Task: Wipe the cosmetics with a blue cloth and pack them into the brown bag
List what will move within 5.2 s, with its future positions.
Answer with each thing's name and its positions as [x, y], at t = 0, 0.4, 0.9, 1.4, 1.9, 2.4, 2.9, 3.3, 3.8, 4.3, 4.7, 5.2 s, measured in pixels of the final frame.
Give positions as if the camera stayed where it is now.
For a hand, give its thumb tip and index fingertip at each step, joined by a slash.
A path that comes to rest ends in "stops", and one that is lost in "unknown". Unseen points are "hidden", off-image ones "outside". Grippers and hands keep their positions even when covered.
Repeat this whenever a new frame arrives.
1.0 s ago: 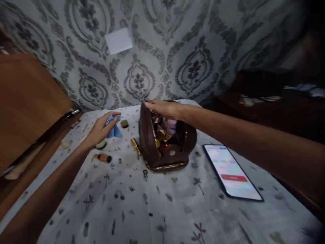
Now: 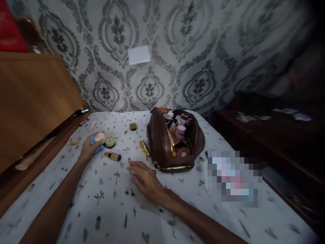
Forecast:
blue cloth: [96, 144] [90, 141] [107, 146] [124, 150] [127, 153] [128, 151] [128, 152] [127, 152] [127, 152] [129, 154] [132, 159] [127, 161]
peach jar with dark blue lid: [100, 139] [99, 141] [113, 143] [133, 155] [134, 159] [137, 156] [137, 156] [137, 156] [137, 157] [137, 160] [137, 162] [134, 164]
left hand: [103, 139]/[99, 133] [97, 135]/[94, 136] [116, 145]/[111, 136] [132, 144]/[131, 141] [135, 150]/[134, 150] [134, 150]/[135, 148] [134, 150]/[134, 148] [133, 150]/[134, 149] [132, 151]/[133, 149] [137, 153]/[135, 151] [136, 155]/[135, 157] [131, 150]/[131, 152]
right hand: [133, 176]/[127, 171] [136, 177]/[130, 174] [135, 177]/[130, 174] [139, 172]/[136, 158] [172, 168]/[164, 162] [188, 171]/[177, 157] unknown

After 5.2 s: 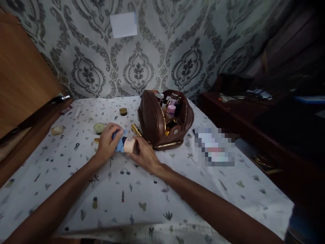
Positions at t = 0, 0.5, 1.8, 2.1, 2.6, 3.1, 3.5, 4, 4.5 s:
blue cloth: [119, 142] [122, 147] [121, 151] [120, 150] [120, 147] [123, 150] [124, 148] [123, 150] [117, 147]
peach jar with dark blue lid: [127, 145] [129, 148] [129, 153] [129, 151] [129, 148] [131, 147] [131, 147] [132, 146] [131, 144]
left hand: [123, 131]/[123, 134] [130, 137]/[127, 142] [130, 139]/[127, 144] [129, 135]/[127, 141] [121, 129]/[129, 139] [130, 150]/[134, 135] [129, 146]/[132, 136] [128, 138]/[129, 138] [122, 131]/[122, 138]
right hand: [129, 153]/[129, 138] [130, 155]/[127, 141] [131, 158]/[128, 145] [132, 158]/[129, 143] [127, 154]/[130, 145] [134, 141]/[130, 148] [133, 145]/[129, 145] [129, 154]/[135, 139] [129, 153]/[135, 139]

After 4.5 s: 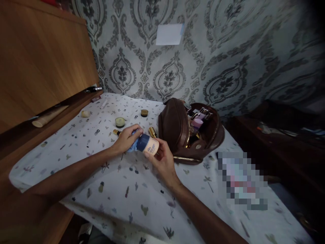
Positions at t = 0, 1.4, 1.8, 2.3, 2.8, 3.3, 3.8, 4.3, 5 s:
blue cloth: [134, 142] [135, 152] [139, 143] [135, 151] [142, 148] [143, 145] [140, 146] [142, 150] [133, 148]
peach jar with dark blue lid: [148, 144] [151, 144] [150, 145] [149, 145] [149, 149] [153, 144] [149, 149] [152, 145] [145, 151]
left hand: [144, 129]/[140, 136] [150, 147]/[152, 137] [150, 156]/[154, 133] [149, 151]/[153, 136] [147, 133]/[150, 134] [154, 156]/[152, 134] [148, 138]/[143, 143] [151, 144]/[150, 139] [148, 134]/[148, 137]
right hand: [145, 152]/[152, 140] [155, 142]/[152, 143] [160, 139]/[150, 146] [156, 141]/[150, 146] [142, 155]/[149, 142] [161, 138]/[149, 149] [151, 147]/[146, 147] [154, 146]/[149, 141] [144, 158]/[148, 140]

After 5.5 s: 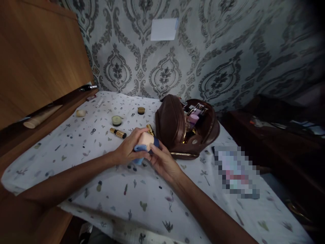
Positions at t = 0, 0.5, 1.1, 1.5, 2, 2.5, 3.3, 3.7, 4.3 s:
blue cloth: [141, 152] [136, 152] [135, 150] [132, 149] [136, 149] [138, 161] [183, 114] [169, 113] [169, 113]
peach jar with dark blue lid: [148, 142] [147, 147] [148, 146] [145, 146] [148, 147] [147, 152] [230, 119] [254, 106] [187, 100]
brown cosmetics bag: [186, 127] [186, 127] [186, 127] [186, 127] [186, 127] [186, 127] [185, 136] [181, 132] [182, 133]
left hand: [149, 150]/[149, 130] [144, 148]/[143, 141] [144, 134]/[145, 139] [144, 130]/[143, 139] [146, 143]/[147, 139] [146, 167]/[149, 137] [202, 103]/[200, 104] [187, 104]/[186, 104] [184, 103]/[183, 103]
right hand: [150, 144]/[150, 139] [153, 139]/[143, 148] [143, 148]/[147, 141] [138, 155]/[147, 137] [138, 154]/[150, 144] unknown

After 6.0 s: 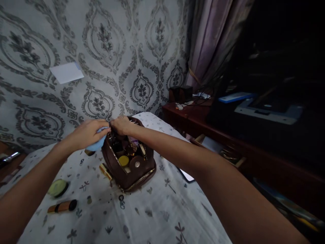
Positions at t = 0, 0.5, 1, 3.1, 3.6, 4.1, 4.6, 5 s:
blue cloth: [97, 142] [103, 133] [101, 135] [99, 137] [104, 136] stops
left hand: [111, 130]/[110, 133] [116, 127]/[113, 128] [112, 126]/[106, 130] [111, 134]/[112, 129] [117, 131]/[117, 130] [114, 131]/[117, 126] [116, 128]/[115, 128] [112, 124]/[114, 121]
right hand: [117, 131]/[114, 127] [119, 130]/[115, 125] [118, 134]/[114, 131] [121, 146]/[119, 144] [122, 147]/[114, 143] [124, 145]/[114, 142] [128, 130]/[128, 131] [126, 133]/[127, 133]

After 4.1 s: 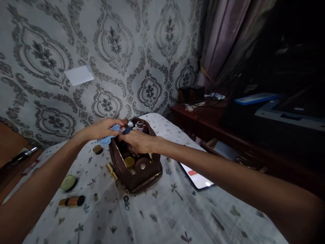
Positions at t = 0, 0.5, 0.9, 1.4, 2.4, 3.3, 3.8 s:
blue cloth: [109, 137] [110, 136] [110, 136] [79, 158] [69, 186] [52, 180] [55, 182]
left hand: [121, 132]/[124, 127] [122, 129]/[122, 129] [119, 125]/[121, 122] [83, 144]/[86, 141] [67, 176]/[74, 169] [49, 171]/[52, 164] [54, 168]/[57, 166]
right hand: [130, 146]/[121, 142] [135, 131]/[135, 132] [133, 134]/[134, 134] [131, 137]/[133, 138] [92, 212]/[87, 216] [96, 215]/[90, 220] [95, 215]/[92, 219]

